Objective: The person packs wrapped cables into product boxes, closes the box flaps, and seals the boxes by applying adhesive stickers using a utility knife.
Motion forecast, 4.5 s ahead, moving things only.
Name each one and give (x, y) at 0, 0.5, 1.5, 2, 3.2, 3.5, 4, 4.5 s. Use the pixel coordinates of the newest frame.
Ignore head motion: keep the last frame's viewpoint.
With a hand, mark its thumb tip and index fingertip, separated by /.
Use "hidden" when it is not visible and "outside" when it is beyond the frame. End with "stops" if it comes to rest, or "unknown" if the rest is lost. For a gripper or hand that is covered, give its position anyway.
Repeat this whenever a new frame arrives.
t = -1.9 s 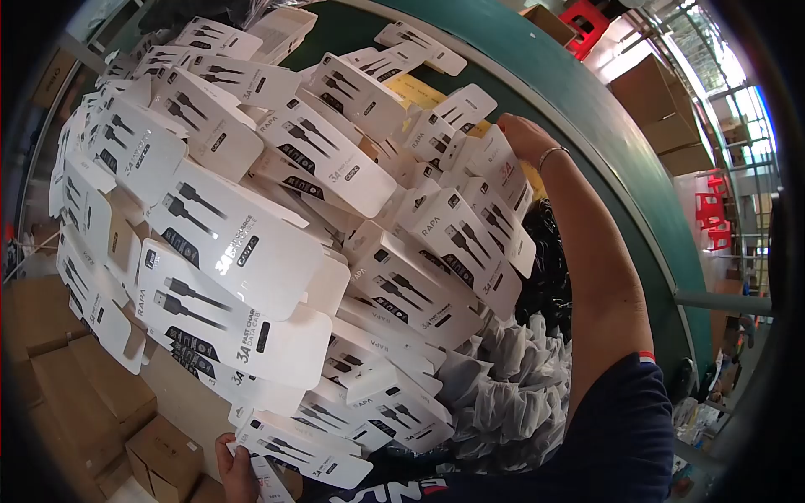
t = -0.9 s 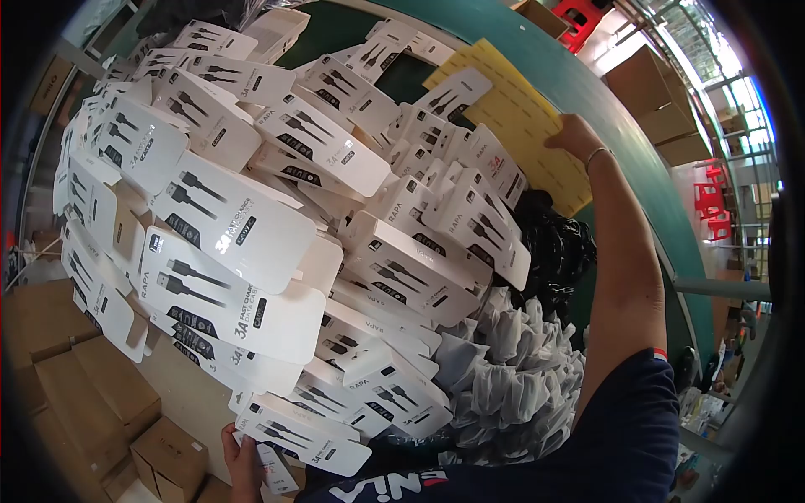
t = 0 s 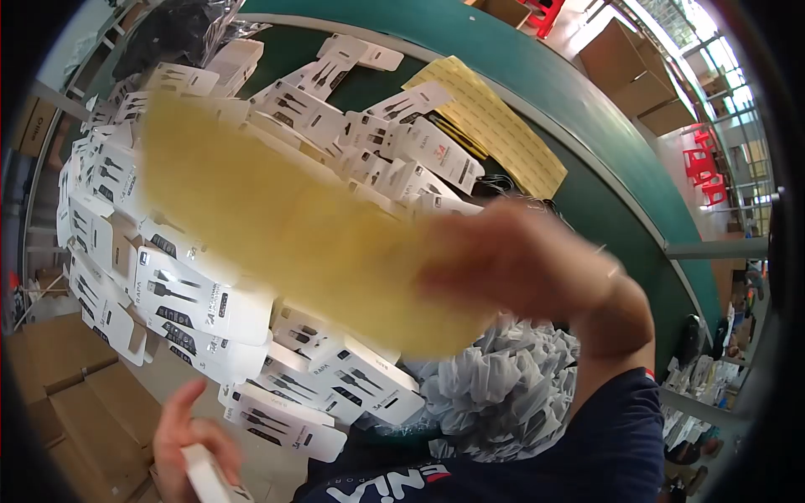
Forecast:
yellow sticker sheet: (308, 226) (182, 437) outside outside (428, 488) (430, 477) (424, 466) (428, 472)
yellow utility knife: (458, 136) (458, 136) (615, 337) outside (500, 495) (499, 487) (481, 477) (487, 472)
white cable product box: (211, 478) (216, 487) outside outside (374, 497) (373, 488) (356, 482) (364, 496)
left hand: (159, 426)/(196, 404) (151, 438)/(189, 432) (208, 494)/(221, 492) outside (366, 492)/(377, 481) (365, 480)/(373, 471) (359, 465)/(362, 456) (361, 482)/(365, 473)
right hand: (439, 285)/(414, 259) (470, 133)/(470, 129) (544, 351)/(547, 294) outside (481, 493)/(482, 487) (481, 484)/(480, 478) (465, 483)/(463, 476) (469, 480)/(465, 474)

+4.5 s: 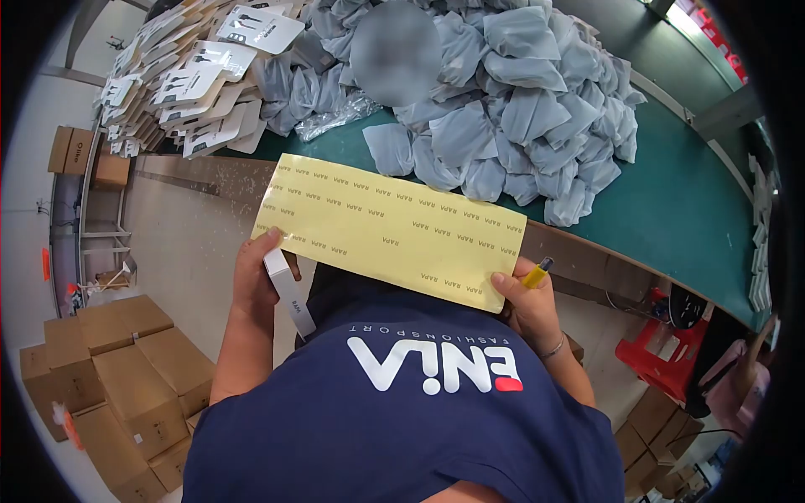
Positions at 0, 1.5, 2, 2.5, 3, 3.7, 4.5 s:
yellow sticker sheet: (392, 230) (388, 227) (377, 231) (433, 224) (479, 226) (495, 222) (481, 223)
yellow utility knife: (536, 275) (536, 264) (529, 268) (583, 262) (633, 227) (632, 241) (594, 219)
white cable product box: (289, 293) (294, 276) (275, 266) (316, 267) (346, 273) (365, 270) (298, 266)
left hand: (272, 233)/(290, 234) (281, 211)/(303, 218) (270, 208)/(291, 207) (320, 199)/(339, 205) (364, 212)/(386, 222) (391, 199)/(406, 234) (286, 214)/(310, 221)
right hand: (494, 277)/(484, 266) (508, 258)/(501, 250) (492, 266)/(488, 244) (549, 258)/(546, 243) (606, 227)/(610, 228) (610, 237)/(610, 242) (570, 217)/(581, 218)

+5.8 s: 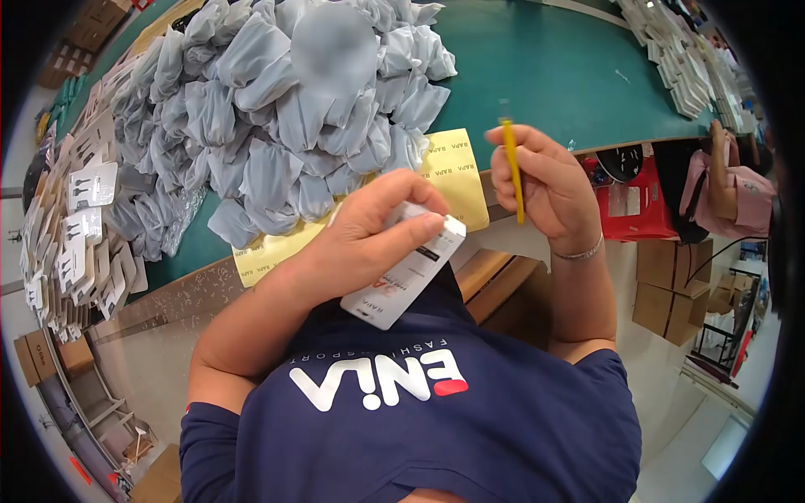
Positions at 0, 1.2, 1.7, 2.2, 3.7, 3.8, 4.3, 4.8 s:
yellow utility knife: (512, 163) (508, 155) (510, 137) (508, 136) (275, 272) (272, 272) (290, 214) (301, 280)
white cable product box: (405, 270) (400, 281) (372, 300) hidden (317, 297) (316, 297) (319, 293) (329, 284)
left hand: (431, 237)/(436, 212) (452, 229)/(451, 181) (453, 222)/(444, 175) (452, 222)/(444, 173) (249, 295)/(248, 271) (244, 293)/(241, 267) (252, 289)/(245, 267) (266, 303)/(255, 255)
right hand: (514, 152)/(490, 142) (510, 142)/(499, 147) (497, 135)/(516, 142) (489, 136)/(510, 138) (278, 278)/(268, 270) (276, 276)/(267, 269) (300, 239)/(291, 223) (293, 290)/(278, 280)

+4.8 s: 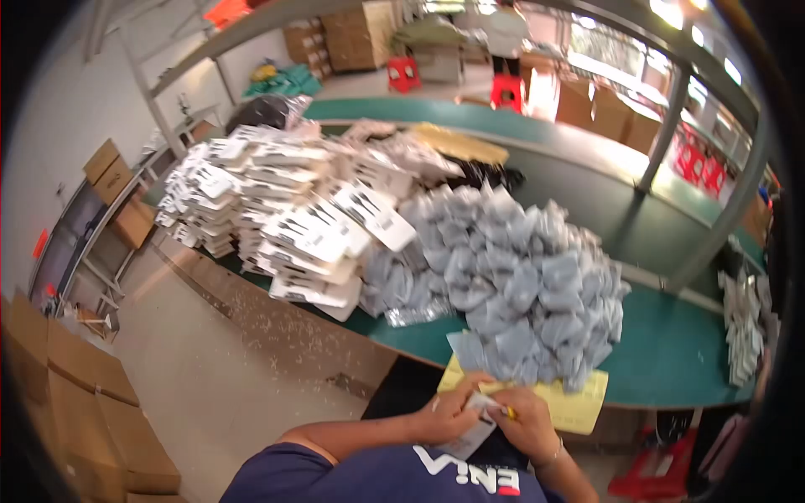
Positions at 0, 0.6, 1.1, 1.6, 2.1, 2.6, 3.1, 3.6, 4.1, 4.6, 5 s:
yellow utility knife: (507, 411) (622, 358) (675, 319) (667, 345) (560, 197) (510, 207) (452, 397) (572, 491) outside outside (511, 501)
white cable product box: (470, 425) (574, 375) (660, 306) (656, 315) stops
eyeglasses with black arms: hidden hidden hidden hidden (203, 26) (221, 84) (339, 315) (503, 476) outside outside outside
left hand: (473, 411)/(488, 381) (505, 394)/(510, 350) (394, 418)/(403, 404) (321, 295)/(320, 261) (219, 25)/(216, 24) (201, 13)/(201, 8) (348, 368)/(367, 301) (457, 489)/(459, 466) (419, 494)/(436, 478) outside outside
right hand: (495, 414)/(492, 404) (581, 400)/(595, 372) (671, 324)/(678, 311) (653, 346)/(652, 339) (530, 192)/(525, 202) (478, 210)/(474, 214) (419, 366)/(409, 341) (545, 480)/(551, 475) outside outside outside

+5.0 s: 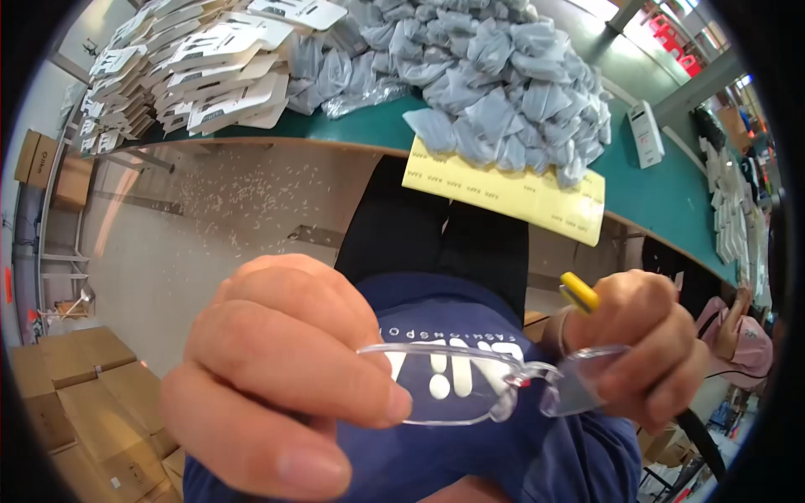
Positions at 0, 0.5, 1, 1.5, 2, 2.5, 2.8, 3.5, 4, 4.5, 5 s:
yellow utility knife: (582, 294) (640, 340) (662, 268) (543, 222) (587, 35) (586, 40) (586, 84) (479, 213) (520, 195) (535, 173) (517, 147)
white cable product box: (298, 10) (298, 10) (298, 10) (281, 3) outside (424, 202) (426, 175) (422, 216) (444, 180) (457, 201) (458, 200)
cable in grey wrapper: hidden hidden hidden hidden (566, 32) (554, 30) (511, 77) hidden hidden hidden hidden
left hand: (343, 464)/(347, 467) (346, 389)/(348, 369) (347, 143)/(349, 125) (309, 14)/outside (378, 25)/outside (424, 247)/(441, 196) (401, 191)/(456, 172) (422, 227)/(435, 191) (449, 186)/(434, 127) (464, 204)/(459, 158) (470, 202)/(450, 138)
right hand: (621, 426)/(628, 414) (613, 294)/(611, 295) (629, 271)/(625, 280) (509, 227)/(503, 220) (565, 32)/(568, 40) (555, 27)/(557, 26) (522, 93)/(526, 61) (457, 227)/(450, 194) (480, 172)/(490, 136) (494, 159)/(496, 144) (476, 170)/(471, 155)

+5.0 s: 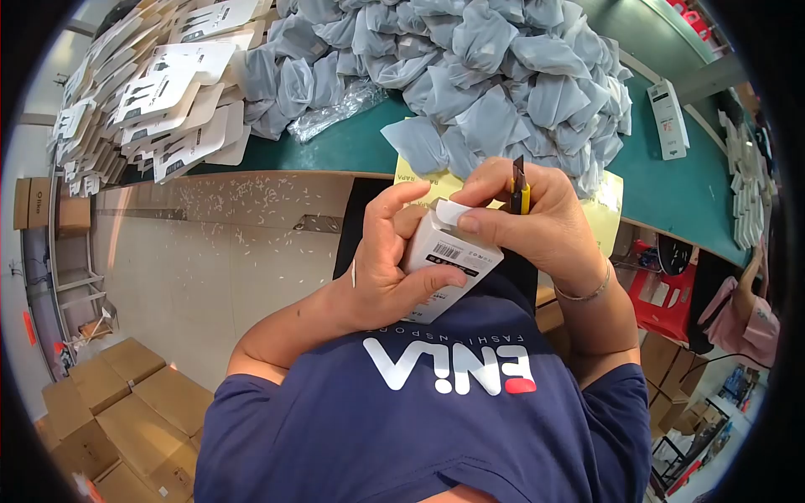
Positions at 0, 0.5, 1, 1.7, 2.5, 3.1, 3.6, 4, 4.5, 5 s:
yellow utility knife: (519, 195) (513, 235) (508, 281) (638, 197) (639, 195) (604, 225) (504, 238) (561, 217) (523, 272) (683, 278)
white cable product box: (447, 262) (439, 267) (499, 272) (625, 245) (624, 243) (556, 267) (461, 275) (470, 271) (536, 292) (716, 209)
left hand: (459, 270)/(432, 191) (449, 262)/(437, 193) (446, 262)/(450, 217) (569, 254)/(585, 237) (576, 242)/(590, 225) (525, 242)/(531, 218) (449, 243)/(451, 218) (453, 246)/(459, 225) (471, 251)/(490, 206) (572, 228)/(579, 205)
right hand: (466, 228)/(460, 210) (470, 240)/(459, 227) (485, 276)/(475, 241) (629, 183)/(638, 196) (620, 192)/(638, 200) (599, 233)/(604, 234) (501, 250)/(496, 232) (538, 220)/(540, 195) (511, 256)/(510, 241) (678, 247)/(698, 217)

